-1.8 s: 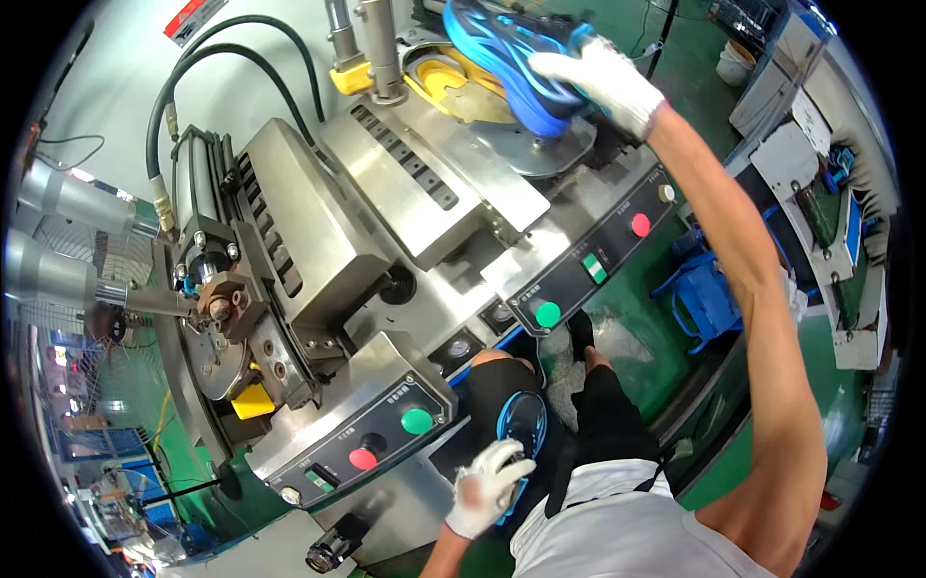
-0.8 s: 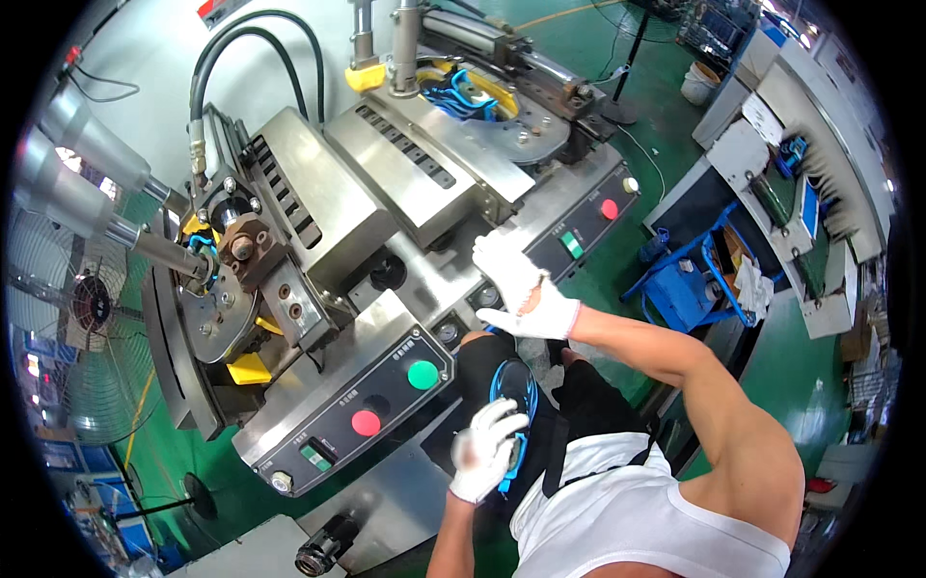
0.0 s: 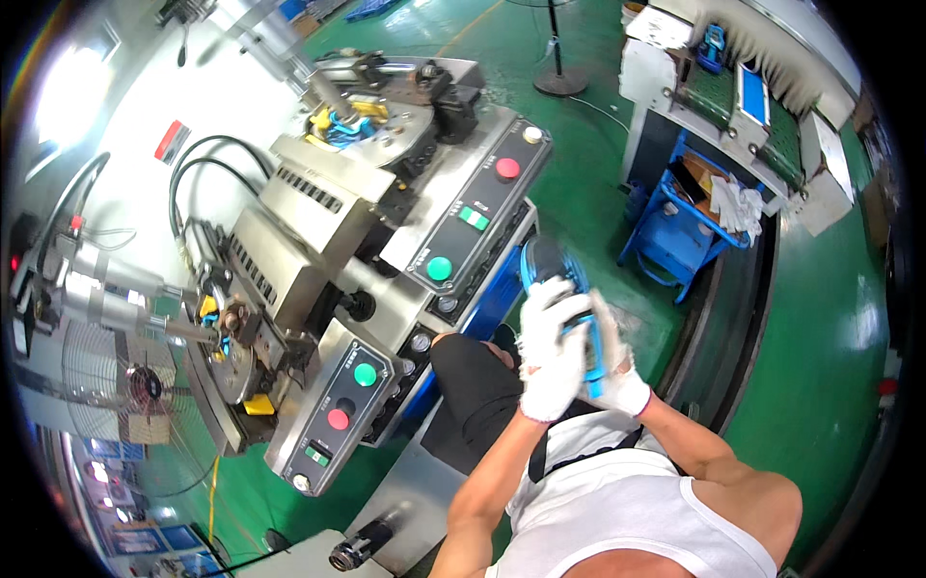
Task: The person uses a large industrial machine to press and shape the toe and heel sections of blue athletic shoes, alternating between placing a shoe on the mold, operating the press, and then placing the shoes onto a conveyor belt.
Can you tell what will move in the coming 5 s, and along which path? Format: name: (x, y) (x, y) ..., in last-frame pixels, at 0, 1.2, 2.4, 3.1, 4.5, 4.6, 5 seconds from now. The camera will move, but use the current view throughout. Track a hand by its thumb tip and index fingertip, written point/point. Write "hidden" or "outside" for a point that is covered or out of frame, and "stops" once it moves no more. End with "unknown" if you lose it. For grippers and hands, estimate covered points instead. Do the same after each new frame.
blue and black athletic shoe: (561, 301) (791, 114) (796, 104) hidden hidden hidden hidden
left hand: (579, 329)/(583, 300) (524, 381)/(520, 362) (516, 377)/(508, 362) (491, 430)/(480, 419) outside outside outside
right hand: (560, 375)/(599, 295) (796, 128)/(798, 138) (787, 116)/(805, 134) (574, 273)/(571, 254) (519, 523)/(496, 520) (530, 519)/(505, 513) (520, 524)/(502, 518)

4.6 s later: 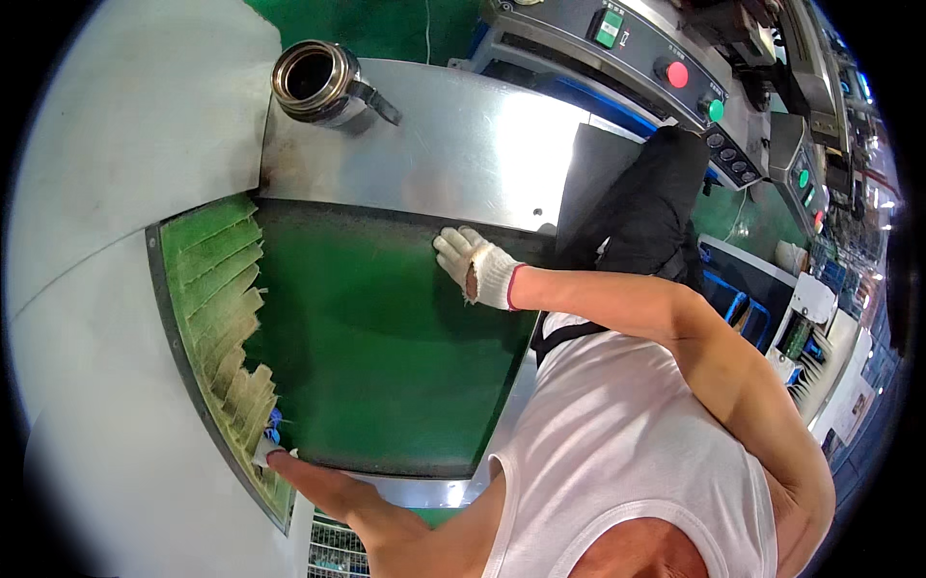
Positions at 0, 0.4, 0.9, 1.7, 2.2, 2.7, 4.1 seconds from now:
blue and black athletic shoe: hidden hidden hidden outside hidden (498, 134) (469, 167)
blue and black athletic shoe: (273, 425) (281, 407) (507, 273) (738, 231) (731, 213) (834, 77) outside
left hand: (268, 439)/(263, 443) (264, 429)/(266, 438) (461, 291)/(451, 279) unknown
right hand: (467, 293)/(446, 255) (454, 285)/(442, 256) (551, 296)/(530, 237) (734, 272)/(712, 225) (730, 255)/(724, 218) (810, 98)/(802, 75) (673, 119)/(694, 80)

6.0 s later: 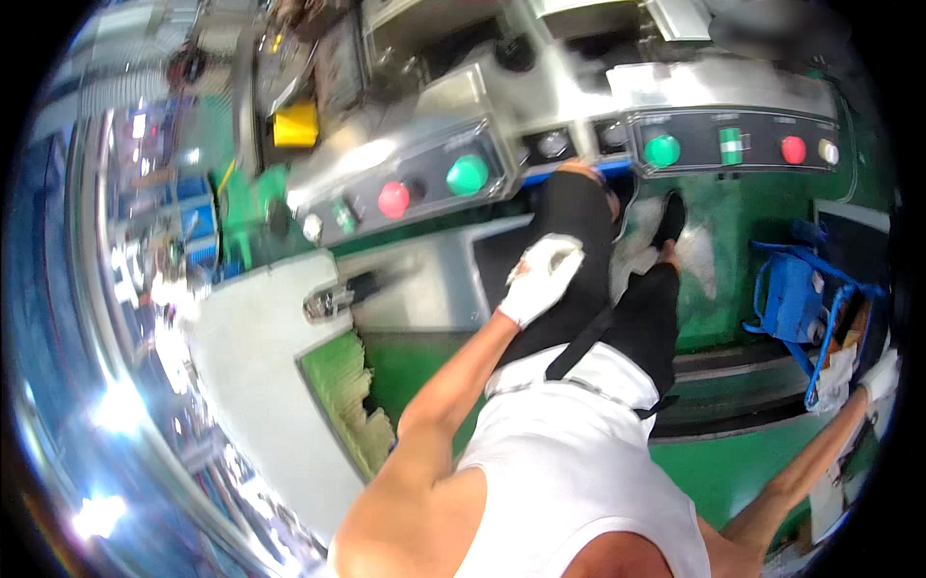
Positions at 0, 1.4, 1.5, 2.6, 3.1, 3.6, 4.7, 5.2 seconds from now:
left hand: (576, 259)/(573, 251) (582, 246)/(582, 233) (581, 244)/(580, 231) (484, 214)/(502, 194) (532, 242)/(556, 215) (523, 242)/(546, 215) (512, 251)/(535, 232) (504, 254)/(526, 242)

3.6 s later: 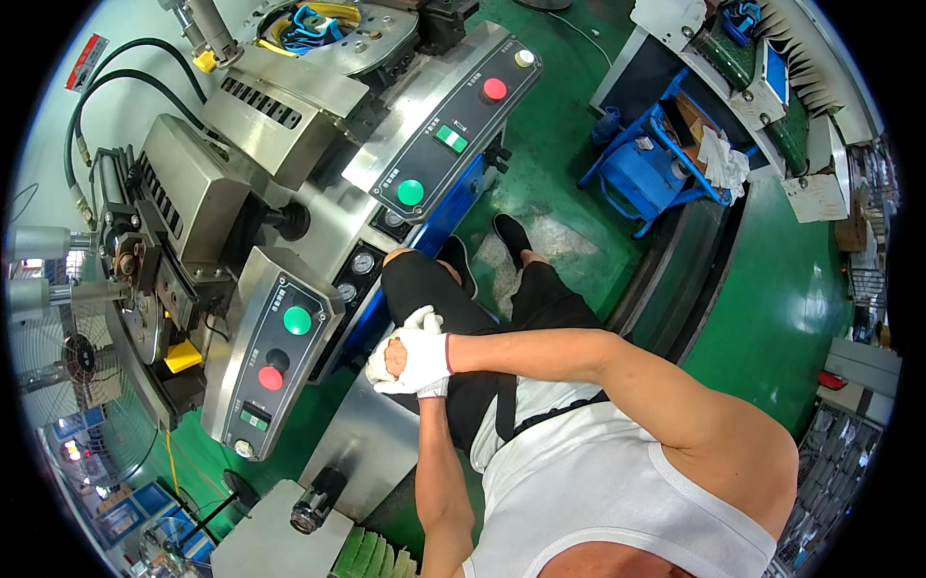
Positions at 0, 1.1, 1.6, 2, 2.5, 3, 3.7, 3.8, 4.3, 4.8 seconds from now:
blue and black athletic shoe: hidden hidden hidden hidden hidden hidden outside outside outside (509, 574)
left hand: (392, 350)/(392, 317) (385, 359)/(388, 332) (379, 365)/(385, 342) (377, 372)/(385, 353) (371, 386)/(383, 370) (392, 357)/(404, 342) (449, 331)/(443, 321) (435, 353)/(427, 345) (497, 564)/outside outside
right hand: (392, 391)/(393, 369) (390, 390)/(391, 366) (388, 387)/(389, 362) (387, 386)/(387, 360) (384, 389)/(383, 362) (384, 399)/(381, 371) (391, 383)/(383, 375) (381, 369)/(373, 363) (384, 379)/(381, 370) (444, 215)/(442, 202)

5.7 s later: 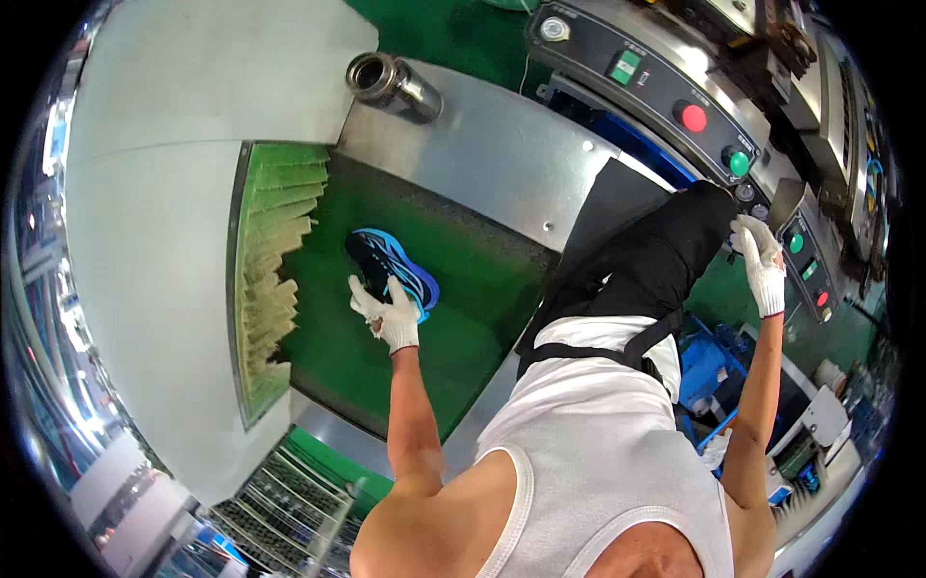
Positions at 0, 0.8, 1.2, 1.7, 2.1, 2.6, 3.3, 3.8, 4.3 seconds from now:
blue and black athletic shoe: (864, 159) (864, 159) (864, 159) (862, 154) hidden (688, 264) (694, 263) (700, 271) (769, 369)
blue and black athletic shoe: (392, 272) (750, 212) (767, 345) (732, 336) (756, 339) hidden (868, 164) stops
left hand: (390, 280)/(350, 277) (723, 253)/(729, 240) (868, 240)/(882, 231) unknown
right hand: (744, 231)/(739, 219) (682, 260)/(702, 233) (747, 369)/(745, 336) (716, 363)/(704, 354) (742, 366)/(736, 352) unknown

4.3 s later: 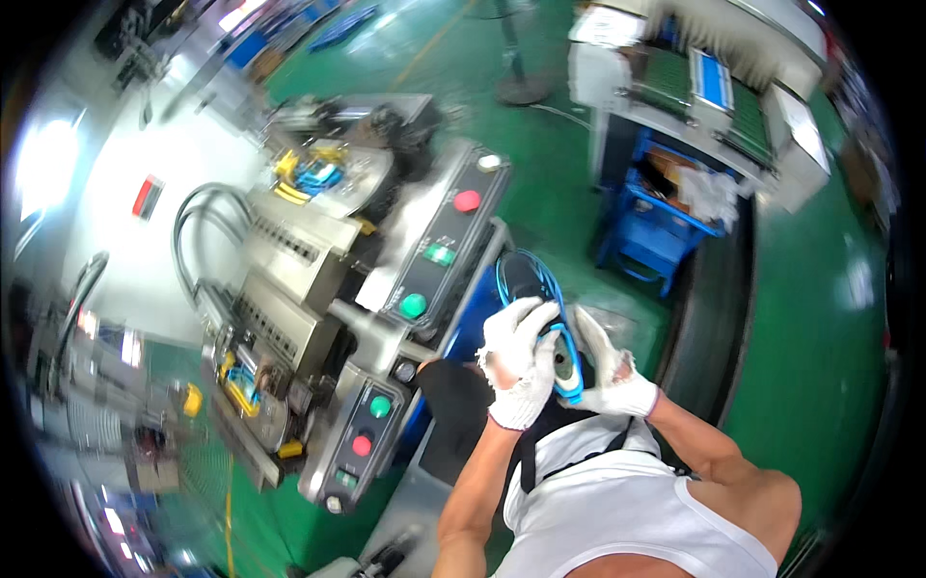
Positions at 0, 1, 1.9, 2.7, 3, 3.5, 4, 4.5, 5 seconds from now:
blue and black athletic shoe: hidden hidden hidden outside outside outside (451, 549) (456, 427) (479, 401)
left hand: (551, 336)/(551, 308) (524, 412)/(511, 397) outside outside outside outside (463, 544)/(441, 545) (237, 408)/(216, 406) (225, 383)/(205, 389)
right hand: (562, 400)/(581, 312) (732, 150)/(741, 146) (445, 479)/(416, 473) (482, 533)/(452, 535) (481, 534)/(452, 535) (475, 538)/(445, 534) (462, 541)/(439, 541) (476, 436)/(454, 411) (504, 424)/(489, 391)

